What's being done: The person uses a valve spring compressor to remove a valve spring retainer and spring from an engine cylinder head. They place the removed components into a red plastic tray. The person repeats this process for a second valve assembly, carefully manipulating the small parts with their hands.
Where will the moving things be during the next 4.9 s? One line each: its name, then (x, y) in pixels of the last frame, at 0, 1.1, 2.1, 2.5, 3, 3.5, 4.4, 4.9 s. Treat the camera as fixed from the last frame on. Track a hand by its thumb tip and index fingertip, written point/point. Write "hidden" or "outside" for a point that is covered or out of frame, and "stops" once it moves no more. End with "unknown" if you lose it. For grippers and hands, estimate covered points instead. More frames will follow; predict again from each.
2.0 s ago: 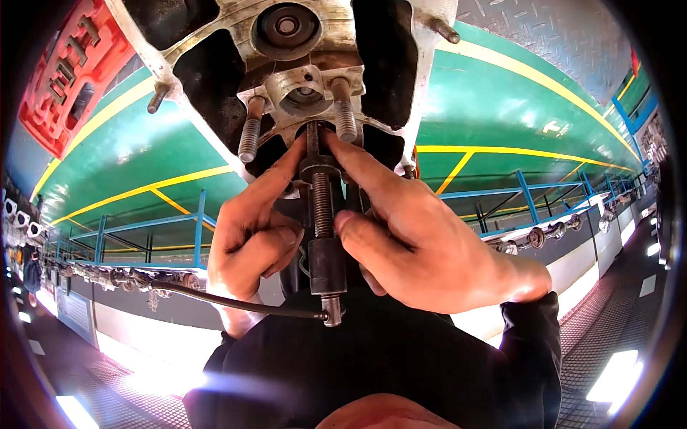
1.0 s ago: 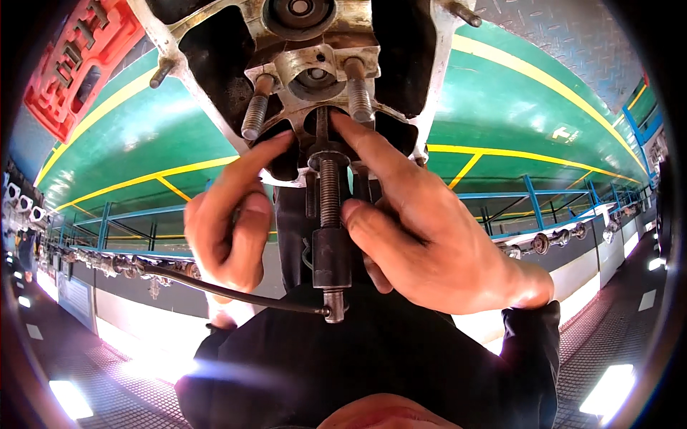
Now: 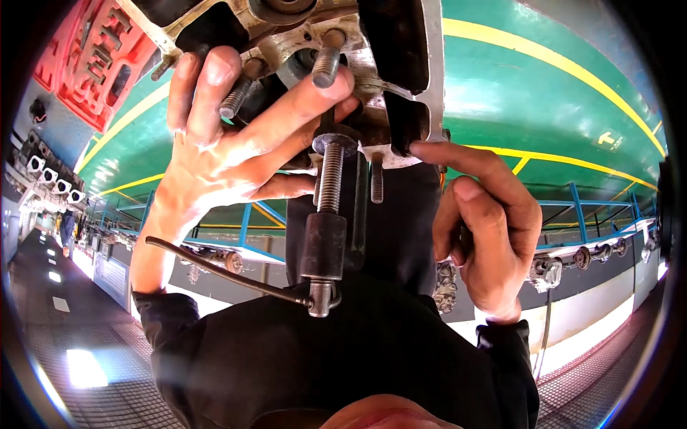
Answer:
metal valve spring compressor: (326, 227) (323, 229) (333, 228) (356, 222) (365, 225) stops
left hand: (321, 165)/(330, 103) (329, 163)/(325, 105) (313, 176)/(317, 118) (271, 198)/(280, 146) (275, 190)/(291, 147) (277, 190)/(293, 142) (275, 185)/(292, 138) (278, 182)/(293, 135)
right hand: (477, 175)/(428, 149) (460, 177)/(409, 165) (428, 191)/(393, 150) (400, 200)/(363, 109) (407, 205)/(363, 102) (406, 202)/(371, 122) (390, 177)/(369, 116) (396, 180)/(371, 111)

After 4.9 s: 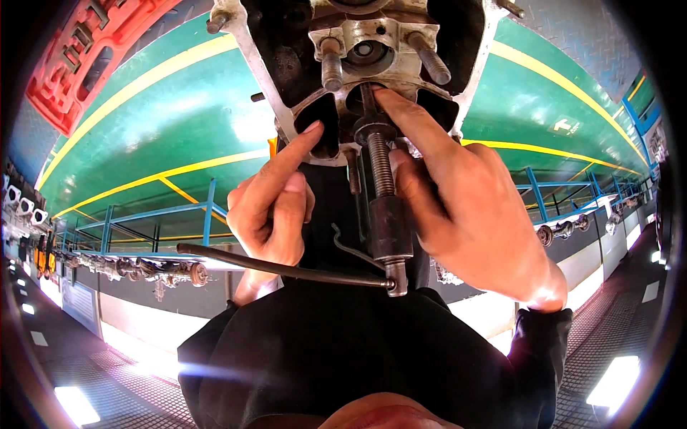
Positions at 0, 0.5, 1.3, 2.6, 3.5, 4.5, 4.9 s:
metal valve spring compressor: (388, 211) (383, 214) (375, 218) (380, 215) (377, 217) (302, 151) (345, 162)
left hand: (290, 175)/(309, 125) (288, 179)/(307, 128) (283, 181)/(304, 128) (285, 179)/(304, 126) (277, 181)/(299, 134) (256, 181)/(230, 162) (309, 160)/(318, 105)
right hand: (416, 167)/(392, 105) (412, 176)/(391, 106) (417, 197)/(385, 106) (411, 193)/(379, 108) (423, 196)/(396, 125) (564, 130)/(544, 111) (505, 67)/(476, 23)

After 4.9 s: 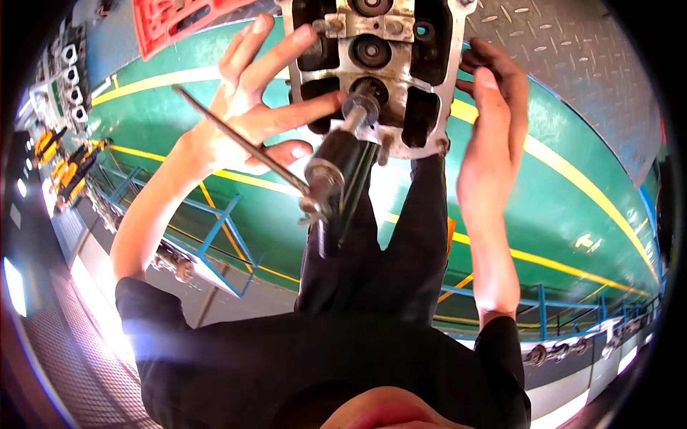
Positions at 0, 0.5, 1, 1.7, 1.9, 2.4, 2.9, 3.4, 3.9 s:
metal valve spring compressor: (339, 161) (325, 193) (347, 202) (371, 157) (384, 136) (353, 124) (355, 128) (359, 125) (348, 114)
left hand: (307, 143)/(331, 101) (317, 147)/(361, 110) (311, 156)/(380, 112) (339, 139)/(348, 95) (353, 129)/(368, 90) (337, 114)/(354, 84) (334, 116)/(351, 91) (336, 103)/(359, 77) (323, 102)/(343, 69)
right hand: (487, 74)/(473, 50) (501, 148)/(480, 131) (503, 78)/(479, 61) (459, 31)/(459, 24) (470, 23)/(471, 15) (533, 58)/(518, 45) unknown

